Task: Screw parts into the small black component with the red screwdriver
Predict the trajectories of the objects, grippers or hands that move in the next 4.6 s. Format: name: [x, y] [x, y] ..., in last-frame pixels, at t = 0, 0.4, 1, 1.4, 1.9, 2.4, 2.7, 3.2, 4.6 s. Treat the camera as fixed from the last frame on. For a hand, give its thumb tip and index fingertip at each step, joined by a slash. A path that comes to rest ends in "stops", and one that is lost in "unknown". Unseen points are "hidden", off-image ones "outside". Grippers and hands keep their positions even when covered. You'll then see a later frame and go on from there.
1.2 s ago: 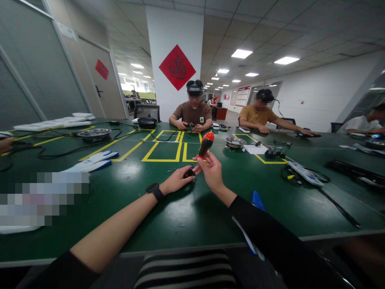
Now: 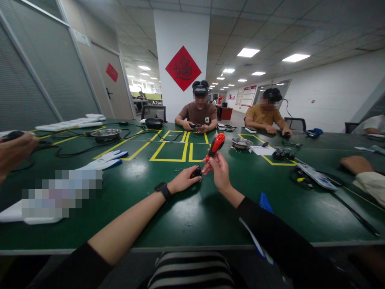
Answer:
red and black screwdriver: [212, 151] [213, 152] [214, 152] [214, 151] [214, 151] [216, 151] [214, 150] [217, 154] [221, 150]
right hand: [211, 158]/[210, 154] [206, 161]/[213, 155] [207, 160]/[215, 156] [208, 160]/[213, 153] [209, 159]/[212, 155] [209, 159]/[214, 154] [211, 157]/[212, 152] [213, 155]/[212, 150] [217, 153]/[218, 147]

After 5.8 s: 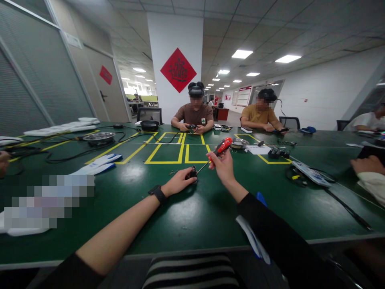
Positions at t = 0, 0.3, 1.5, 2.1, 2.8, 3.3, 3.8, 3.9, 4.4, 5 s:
red and black screwdriver: [217, 151] [218, 153] [216, 152] [212, 152] [217, 153] [223, 155] [209, 164] [208, 164] [203, 165] [203, 161]
small metal screw: hidden hidden hidden hidden hidden hidden hidden hidden [173, 168] [173, 160]
left hand: [197, 178]/[198, 174] [196, 178]/[198, 175] [197, 178]/[197, 175] [197, 178]/[198, 175] [198, 182]/[197, 170] [197, 184]/[196, 166] [174, 162]/[173, 161] [172, 164]/[171, 163] [174, 166]/[174, 166] [172, 159]/[174, 166]
right hand: [211, 153]/[216, 149] [211, 153]/[213, 152] [212, 153]/[215, 148] [206, 157]/[213, 152] [219, 150]/[219, 152] [219, 153]/[221, 152] [214, 158]/[215, 161] [212, 159]/[213, 161] [207, 161]/[208, 162] [207, 164]/[209, 161]

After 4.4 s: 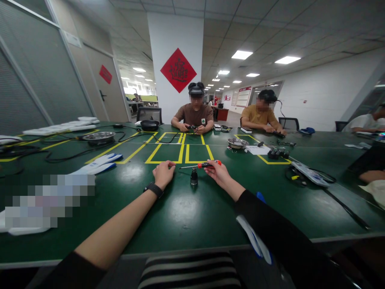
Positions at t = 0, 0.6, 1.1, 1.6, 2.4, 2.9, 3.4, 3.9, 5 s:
red and black screwdriver: [203, 165] [204, 161] [201, 174] [203, 172] [206, 172] [204, 186] [204, 186] [204, 187] [203, 180]
small metal screw: [173, 168] [174, 160] [181, 160] [191, 168] [194, 172] [196, 174] [194, 173] [195, 173] hidden
left hand: [174, 166]/[174, 166] [173, 159]/[175, 166] [185, 162]/[186, 164] [191, 169]/[193, 172] [200, 183]/[199, 173] [197, 180]/[195, 173] stops
right hand: [208, 161]/[209, 162] [208, 164]/[210, 161] [203, 174]/[207, 174] [195, 170]/[194, 170] [208, 170]/[210, 171] [197, 177]/[198, 176] [196, 177]/[197, 176] [196, 177]/[197, 177] [200, 178]/[201, 164]

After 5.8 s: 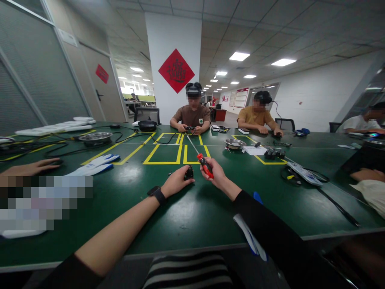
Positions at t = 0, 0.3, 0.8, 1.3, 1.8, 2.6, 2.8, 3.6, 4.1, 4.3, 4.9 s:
red and black screwdriver: [203, 163] [194, 164] [201, 164] [207, 163] [209, 159] [214, 154] [213, 154] [210, 155] [212, 155] [211, 156] [215, 158]
right hand: [207, 159]/[201, 161] [205, 158]/[201, 156] [207, 156]/[202, 157] [211, 155]/[205, 157] [213, 153]/[207, 154] [212, 157]/[209, 154] [210, 158]/[208, 154] [208, 160]/[206, 154] [208, 160]/[206, 154] [207, 161]/[206, 154] [205, 160]/[209, 154]

